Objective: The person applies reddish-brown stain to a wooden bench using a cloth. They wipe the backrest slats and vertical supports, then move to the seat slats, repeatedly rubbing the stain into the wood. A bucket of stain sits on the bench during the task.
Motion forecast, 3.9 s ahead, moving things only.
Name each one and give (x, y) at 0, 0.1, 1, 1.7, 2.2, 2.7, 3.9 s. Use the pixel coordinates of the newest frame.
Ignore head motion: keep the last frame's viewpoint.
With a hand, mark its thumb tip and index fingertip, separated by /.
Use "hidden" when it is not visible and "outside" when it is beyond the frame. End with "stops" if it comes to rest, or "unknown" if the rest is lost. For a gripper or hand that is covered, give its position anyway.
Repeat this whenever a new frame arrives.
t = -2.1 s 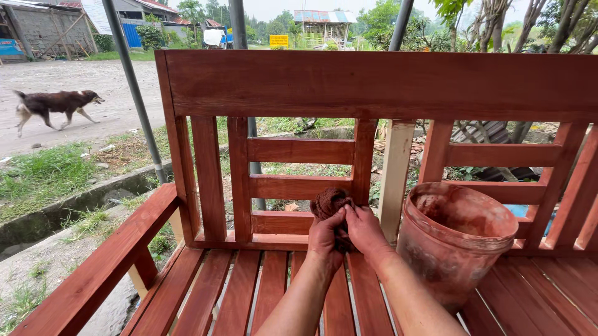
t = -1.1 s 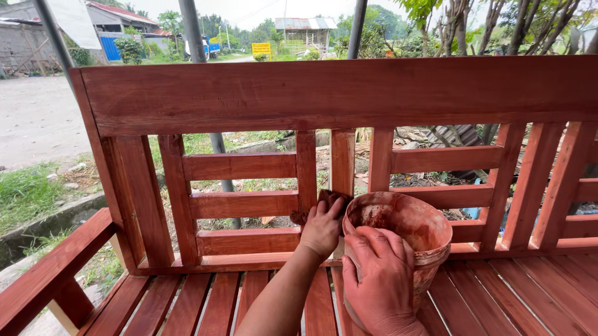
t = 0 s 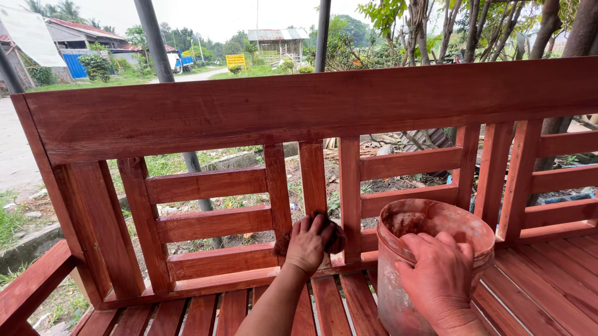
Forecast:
stain-soaked brown cloth: (322, 237) (327, 219) (314, 255) (327, 172) (323, 190) (327, 236) (329, 278)
left hand: (322, 239)/(332, 222) (324, 223)/(332, 208) (331, 260)/(336, 250) (324, 181)/(321, 155) (320, 201)/(324, 186) (323, 249)/(328, 237) (304, 264)/(302, 254)
right hand: (398, 266)/(404, 243) (400, 266)/(406, 243) (346, 279)/(343, 271) (339, 183)/(347, 176) (328, 194)/(329, 188) (333, 241)/(334, 235) (343, 239)/(347, 229)

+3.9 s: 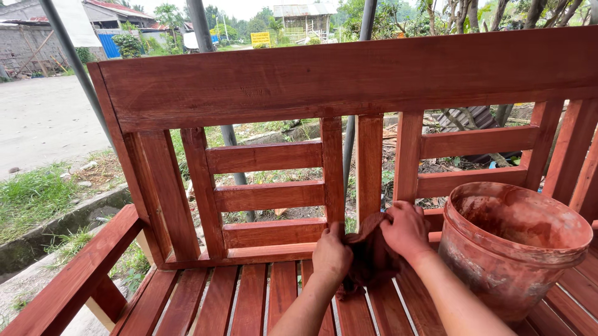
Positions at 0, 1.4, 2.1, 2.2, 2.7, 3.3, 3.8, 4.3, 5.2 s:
stain-soaked brown cloth: (369, 257) (356, 222) (360, 276) (359, 278) (359, 214) (368, 274) (372, 287) (362, 278) (366, 270)
left hand: (344, 242)/(341, 233) (309, 213)/(304, 180) (313, 214)/(304, 179) (313, 213)/(304, 179) (313, 213)/(307, 178) (317, 212)/(306, 176) (311, 213)/(306, 177) (317, 213)/(305, 177) (313, 209)/(308, 177)
right hand: (385, 220)/(388, 210) (340, 149)/(342, 141) (344, 255)/(343, 250) (346, 260)/(348, 256) (344, 147)/(343, 135) (348, 245)/(346, 241) (358, 262)/(358, 253) (368, 260)/(359, 238) (378, 234)/(364, 211)

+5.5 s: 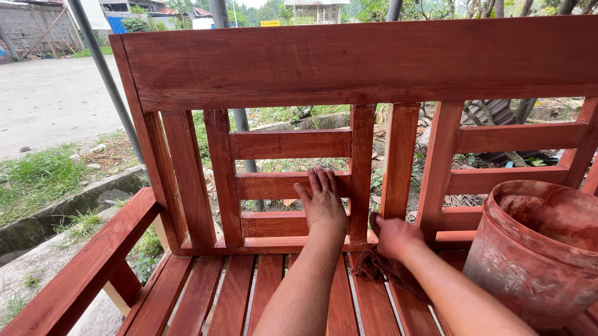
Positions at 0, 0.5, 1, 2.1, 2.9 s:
stain-soaked brown cloth: (381, 267) (371, 265) (369, 267) (410, 248) (406, 224)
right hand: (393, 241)/(378, 218) (383, 247)/(381, 237) (380, 250)/(370, 222) (396, 186)/(381, 158) (400, 161)/(387, 128)

